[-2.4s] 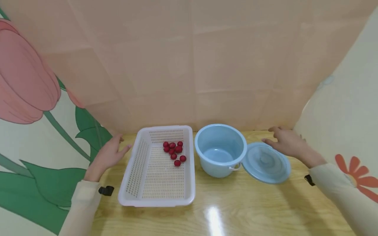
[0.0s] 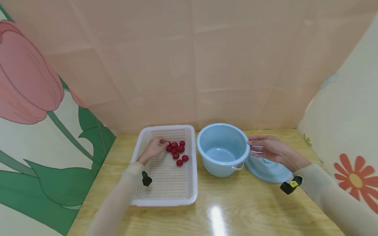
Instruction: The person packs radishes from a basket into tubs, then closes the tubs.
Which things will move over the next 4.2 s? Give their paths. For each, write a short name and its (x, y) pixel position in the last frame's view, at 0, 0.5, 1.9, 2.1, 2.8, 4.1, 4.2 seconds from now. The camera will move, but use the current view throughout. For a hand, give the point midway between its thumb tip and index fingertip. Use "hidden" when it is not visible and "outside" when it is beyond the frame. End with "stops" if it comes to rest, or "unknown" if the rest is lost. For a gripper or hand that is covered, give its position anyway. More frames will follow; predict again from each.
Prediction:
small red radish: (168, 144) (168, 144) (168, 144) (169, 140) (182, 131) (210, 123) (213, 124)
left hand: (175, 143) (176, 147) (176, 144) (177, 139) (189, 130) (218, 123) (220, 124)

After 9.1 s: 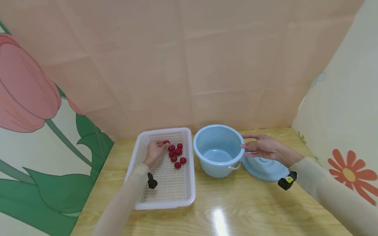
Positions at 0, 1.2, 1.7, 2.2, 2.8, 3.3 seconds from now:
small red radish: (167, 143) (187, 129) (196, 127) (212, 128) (222, 129) (225, 134)
left hand: (174, 144) (194, 129) (204, 128) (220, 129) (230, 130) (231, 130)

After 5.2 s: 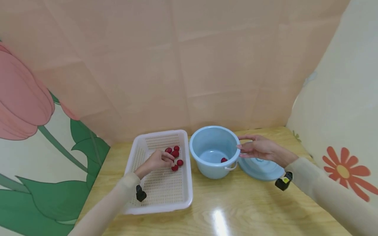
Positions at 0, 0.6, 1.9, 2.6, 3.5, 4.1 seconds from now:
small red radish: (175, 168) (175, 168) (176, 166) (177, 155) (179, 142) (184, 134)
left hand: (180, 162) (179, 168) (184, 169) (183, 157) (187, 143) (191, 134)

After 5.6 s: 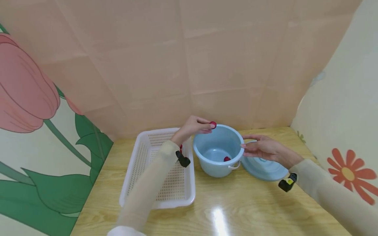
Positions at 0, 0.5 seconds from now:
small red radish: (213, 125) (221, 127)
left hand: (221, 125) (229, 128)

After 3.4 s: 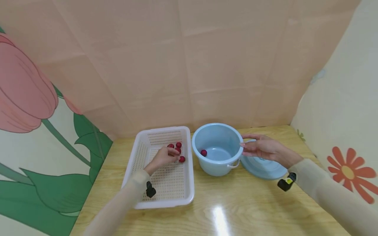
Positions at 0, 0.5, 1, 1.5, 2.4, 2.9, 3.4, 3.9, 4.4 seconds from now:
small red radish: (182, 159) (182, 159) (182, 159) (182, 159) (182, 150) (182, 144) (183, 136) (189, 130) (199, 125)
left hand: (186, 157) (189, 159) (190, 162) (190, 162) (189, 153) (189, 145) (191, 136) (197, 131) (207, 126)

